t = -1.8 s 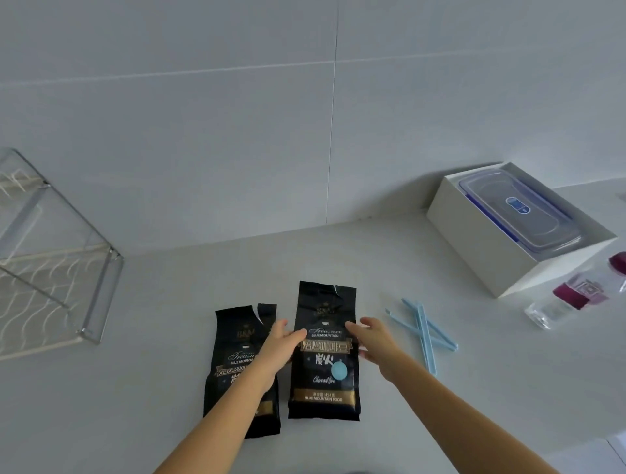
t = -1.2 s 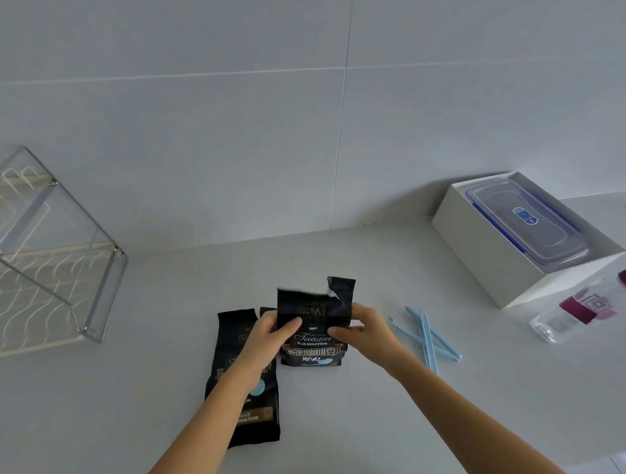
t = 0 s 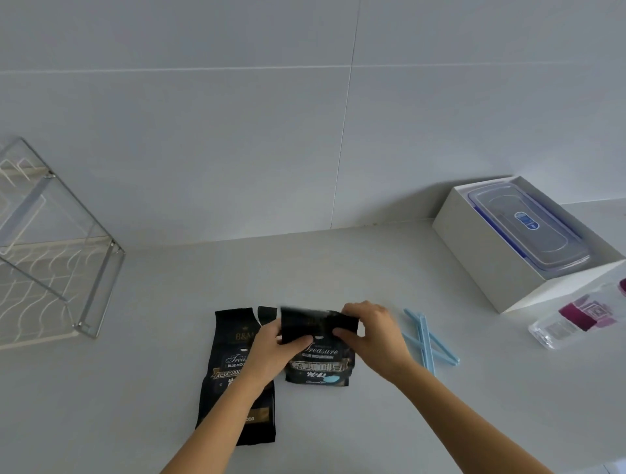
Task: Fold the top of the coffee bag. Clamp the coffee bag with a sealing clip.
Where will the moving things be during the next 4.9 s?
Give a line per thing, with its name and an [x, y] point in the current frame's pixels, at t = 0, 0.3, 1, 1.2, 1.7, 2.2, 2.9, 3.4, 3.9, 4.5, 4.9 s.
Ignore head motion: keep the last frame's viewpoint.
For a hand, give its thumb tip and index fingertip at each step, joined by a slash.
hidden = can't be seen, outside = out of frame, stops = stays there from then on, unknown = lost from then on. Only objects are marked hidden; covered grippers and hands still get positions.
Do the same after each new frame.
black coffee bag: [319, 347] [322, 347] [321, 346] [323, 353] [325, 361] [323, 364] stops
light blue sealing clip: [426, 345] [426, 345] [426, 345] [426, 345] [426, 345] [426, 345] [426, 345] [426, 345] [407, 347] [350, 323] [324, 348]
left hand: [315, 333]/[311, 323] [322, 333]/[317, 326] [308, 321]/[314, 327] [296, 316]/[309, 321] [311, 341]/[309, 318] [319, 342]/[313, 328] [322, 344]/[320, 339] [320, 351]/[319, 343] [318, 351]/[316, 340] stops
right hand: [335, 327]/[340, 326] [338, 333]/[336, 306] [346, 325]/[342, 315] [348, 323]/[357, 306] [343, 343]/[346, 339] [333, 338]/[337, 341] [340, 336]/[340, 343] [413, 381]/[425, 360] [413, 360]/[415, 346] [371, 352]/[365, 338] [355, 349]/[360, 329]

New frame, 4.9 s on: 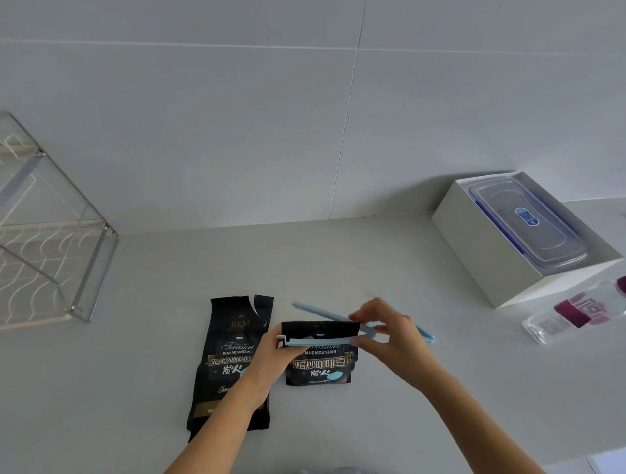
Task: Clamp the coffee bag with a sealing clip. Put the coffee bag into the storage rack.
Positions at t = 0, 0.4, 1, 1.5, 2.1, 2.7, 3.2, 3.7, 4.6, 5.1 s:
black coffee bag: [321, 357] [318, 359] [314, 368] [310, 367] [311, 366] [318, 369] [318, 369] [323, 359] [321, 356] [146, 237]
light blue sealing clip: [323, 339] [313, 341] [332, 331] [341, 335] [348, 340] [353, 345] [357, 346] [309, 341] [302, 343] outside
left hand: [310, 340]/[312, 328] [315, 340]/[311, 338] [294, 347]/[300, 346] [280, 333]/[285, 331] [281, 322]/[290, 324] [281, 323]/[291, 331] [285, 324]/[297, 335] [296, 317]/[305, 323] [295, 340]/[296, 340] outside
right hand: [351, 340]/[357, 320] [316, 340]/[317, 319] [271, 330]/[277, 326] [269, 328]/[279, 324] [273, 326]/[283, 320] [274, 329]/[302, 337] [278, 331]/[299, 338] [303, 327]/[306, 326] [305, 345]/[300, 328] outside

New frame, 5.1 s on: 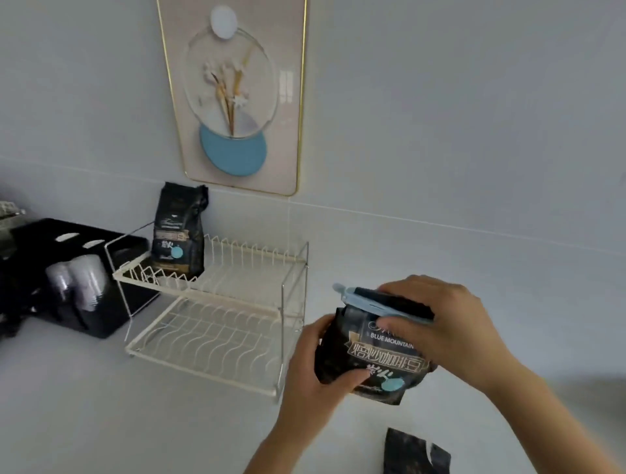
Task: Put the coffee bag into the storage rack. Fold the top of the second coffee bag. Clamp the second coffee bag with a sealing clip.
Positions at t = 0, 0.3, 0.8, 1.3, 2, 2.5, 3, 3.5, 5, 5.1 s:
black coffee bag: [377, 350] [269, 262] [248, 241] [238, 264] [225, 259] stops
black coffee bag: [416, 456] [416, 456] [416, 456] [416, 456] [416, 456] outside outside outside outside outside
light blue sealing clip: [381, 306] [270, 222] [252, 212] [242, 234] [233, 226] stops
left hand: [366, 372]/[341, 319] [232, 270]/[208, 239] [213, 232]/[201, 219] [213, 252]/[198, 232] [352, 414]/[362, 394] outside/[384, 471] [428, 444]/[419, 432] outside outside outside
right hand: [379, 324]/[374, 294] [275, 220]/[284, 193] [237, 228]/[241, 235] [224, 248]/[228, 246] [384, 403]/[377, 388] outside outside/[468, 471] outside outside outside

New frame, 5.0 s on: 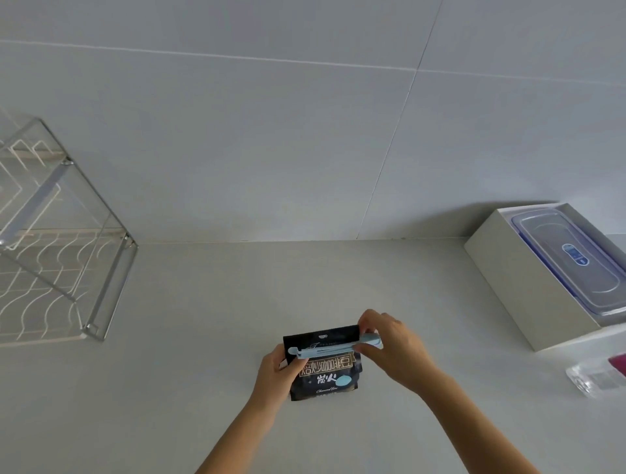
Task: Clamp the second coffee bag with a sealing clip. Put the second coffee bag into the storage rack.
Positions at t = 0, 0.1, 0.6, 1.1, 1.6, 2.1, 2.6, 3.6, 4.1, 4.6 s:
black coffee bag: [324, 366] [323, 365] [319, 373] [308, 384] [302, 381] [309, 380] [319, 376] [177, 387] hidden outside
light blue sealing clip: [335, 348] [330, 349] [312, 355] [320, 350] [323, 352] [326, 353] [324, 355] [214, 335] outside outside
left hand: [309, 353]/[312, 346] [307, 354]/[312, 346] [312, 357]/[312, 345] [299, 369]/[303, 379] [281, 350]/[293, 347] [284, 348]/[295, 351] [287, 344]/[298, 352] [177, 343]/[180, 330] outside outside
right hand: [354, 343]/[360, 333] [349, 346]/[359, 331] [311, 355]/[309, 332] [279, 354]/[286, 349] [278, 355]/[291, 351] [283, 356]/[290, 348] [329, 359]/[327, 344] [213, 324]/[200, 336] outside outside

